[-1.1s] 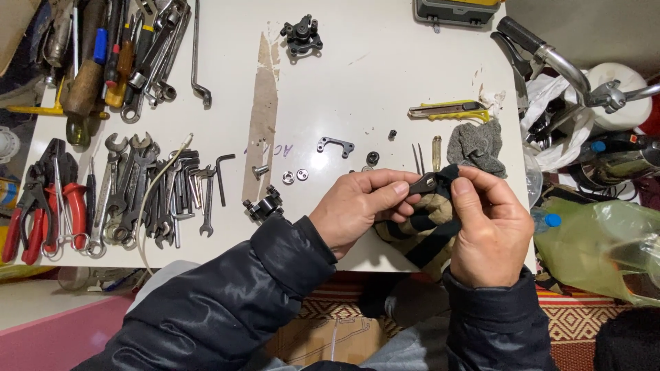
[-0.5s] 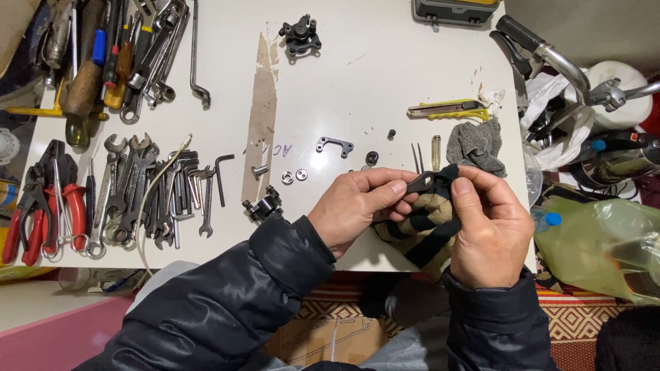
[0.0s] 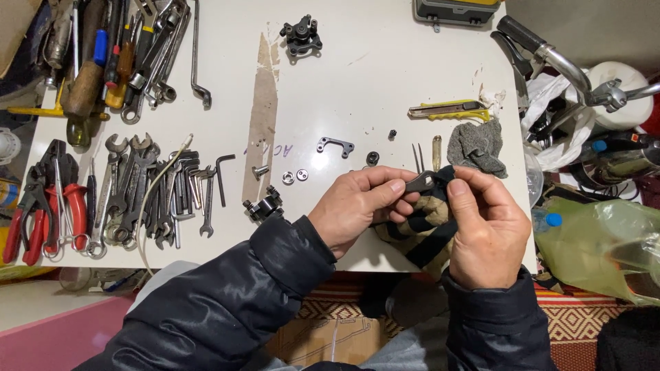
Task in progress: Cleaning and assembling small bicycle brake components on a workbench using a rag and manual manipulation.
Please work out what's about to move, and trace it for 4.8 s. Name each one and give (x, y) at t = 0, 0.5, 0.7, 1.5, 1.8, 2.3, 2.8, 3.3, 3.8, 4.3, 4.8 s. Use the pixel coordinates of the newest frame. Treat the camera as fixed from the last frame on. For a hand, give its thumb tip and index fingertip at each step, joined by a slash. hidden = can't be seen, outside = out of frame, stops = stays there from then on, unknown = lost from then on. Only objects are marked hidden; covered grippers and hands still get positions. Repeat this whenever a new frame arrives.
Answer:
black metal brake actuator arm: (415, 184) (415, 184) (415, 184) (417, 190) (411, 190) (414, 188) (405, 201) (392, 182) (406, 188) (394, 175) (404, 190)
black and tan striped rag: (426, 225) (425, 226) (425, 227) (425, 228) (423, 228) (424, 230) (421, 230) (409, 226) (407, 226) (401, 224) (414, 222)
left hand: (399, 181)/(412, 177) (398, 180)/(411, 178) (398, 180)/(411, 182) (403, 193)/(412, 187) (400, 188)/(412, 180) (396, 185)/(412, 176) (397, 192)/(410, 192) (388, 172)/(387, 170) (402, 189)/(399, 179) (390, 172)/(388, 161) (408, 195)/(407, 184)
right hand: (452, 180)/(455, 170) (444, 182)/(447, 172) (443, 181)/(446, 171) (442, 184)/(446, 174) (429, 190)/(430, 180) (439, 182)/(440, 172) (423, 191)/(421, 181) (421, 197)/(417, 189) (419, 198)/(420, 191) (413, 195)/(420, 186) (435, 200)/(437, 185)

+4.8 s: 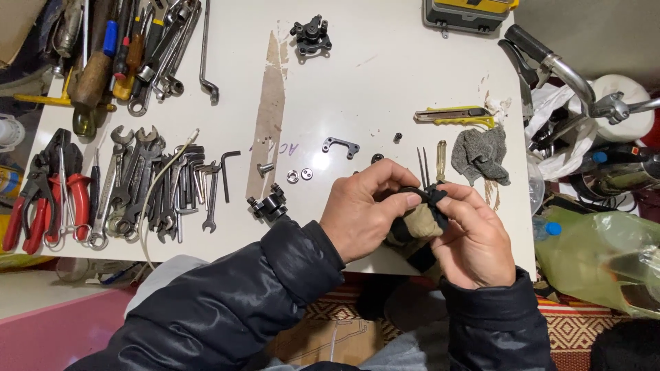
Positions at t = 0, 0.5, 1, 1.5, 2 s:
black metal brake actuator arm: (412, 193) (415, 199) (411, 201) (407, 204) (400, 222)
black and tan striped rag: (420, 225) (423, 230) (421, 234) (419, 234) (417, 244)
left hand: (416, 197)/(416, 186) (412, 204)/(414, 192) (401, 201)/(403, 190) (400, 209)/(405, 200) (394, 225)/(401, 216)
right hand: (442, 203)/(443, 189) (445, 210)/(449, 197) (433, 208)/(439, 199) (433, 218)/(442, 215) (435, 227)/(441, 221)

